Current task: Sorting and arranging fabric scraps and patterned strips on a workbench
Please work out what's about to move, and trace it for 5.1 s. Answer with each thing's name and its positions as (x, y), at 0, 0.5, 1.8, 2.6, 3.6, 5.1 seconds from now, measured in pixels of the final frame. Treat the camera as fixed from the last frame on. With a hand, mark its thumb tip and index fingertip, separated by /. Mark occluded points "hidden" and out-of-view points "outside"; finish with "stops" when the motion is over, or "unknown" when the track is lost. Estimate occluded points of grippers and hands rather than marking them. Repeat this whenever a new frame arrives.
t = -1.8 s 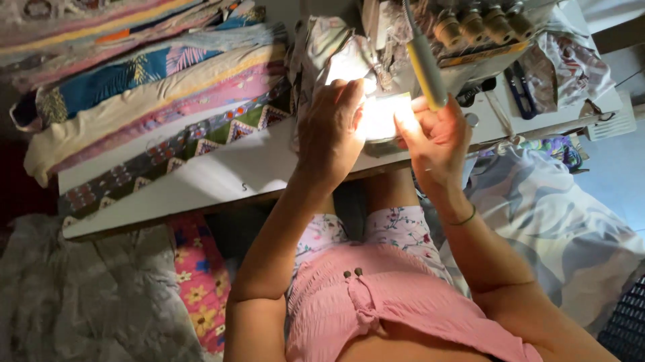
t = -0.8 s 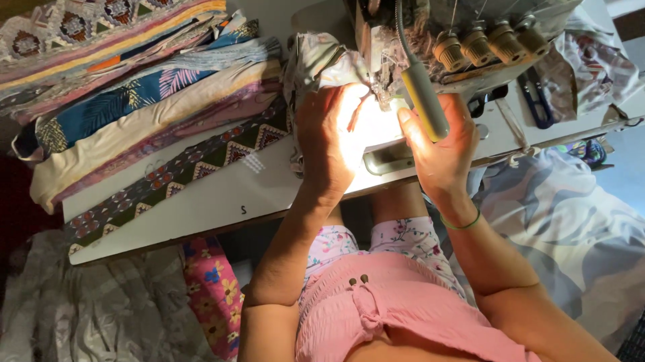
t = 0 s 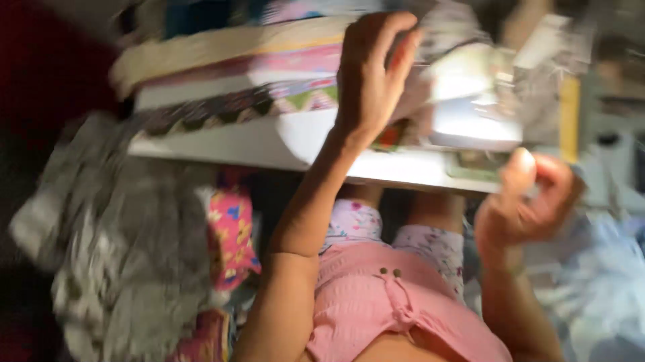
green strip with triangle pattern: (237, 109) (237, 109) (219, 130) (289, 112) (335, 155) (473, 203)
left hand: (415, 35)/(412, 24) (88, 140)/(149, 134) (159, 158)/(162, 145) (235, 110)/(223, 116) (273, 107)/(280, 61) (481, 197)/(481, 178)
right hand: (530, 156)/(526, 168) (370, 215)/(368, 222) (188, 145)/(189, 147) (306, 106)/(308, 90) (373, 166)/(385, 178) (500, 190)/(482, 188)

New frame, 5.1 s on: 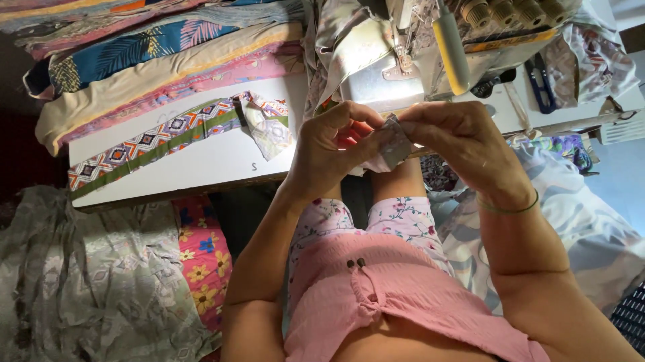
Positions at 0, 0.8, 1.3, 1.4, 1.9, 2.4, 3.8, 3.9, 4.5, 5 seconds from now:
green strip with triangle pattern: (388, 147) (399, 119) (402, 90) (401, 86) (398, 76) (357, 60) (325, 93) stops
green strip with diamond pattern: (166, 139) (166, 139) (166, 139) (166, 139) (166, 139) (166, 139) (146, 157) (149, 158) (133, 169) (140, 163)
bunch of pale sewn fabric strips: (341, 45) (341, 45) (341, 45) (341, 45) (347, 30) (332, 13) (308, 41) stops
left hand: (388, 138)/(385, 122) (393, 110)/(390, 95) (394, 64)/(390, 44) (395, 58)/(393, 44) (395, 50)/(392, 45) (359, 18)/(358, 15) (94, 184)/(73, 180) (128, 181)/(95, 177) (104, 187)/(75, 177) (99, 184)/(71, 171)
right hand: (403, 128)/(389, 131) (422, 105)/(425, 113) (427, 76)/(438, 77) (426, 70)/(436, 72) (429, 60)/(443, 70) (437, 54)/(449, 57) (123, 203)/(122, 191) (99, 206)/(113, 187) (79, 189)/(94, 183) (104, 171)/(105, 172)

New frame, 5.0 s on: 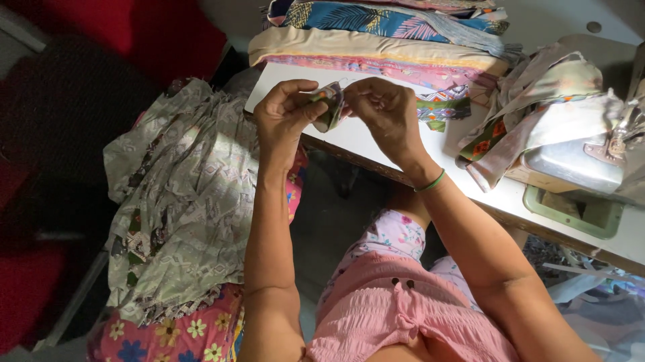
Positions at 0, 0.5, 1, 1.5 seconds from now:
green strip with diamond pattern: (329, 105) (333, 105) (352, 92) (338, 87)
left hand: (327, 103)/(315, 83) (313, 93)/(308, 78) (353, 99)/(355, 96) (277, 68)/(275, 58)
right hand: (345, 96)/(341, 97) (361, 92)/(353, 93) (361, 91)/(356, 89) (408, 78)/(400, 78)

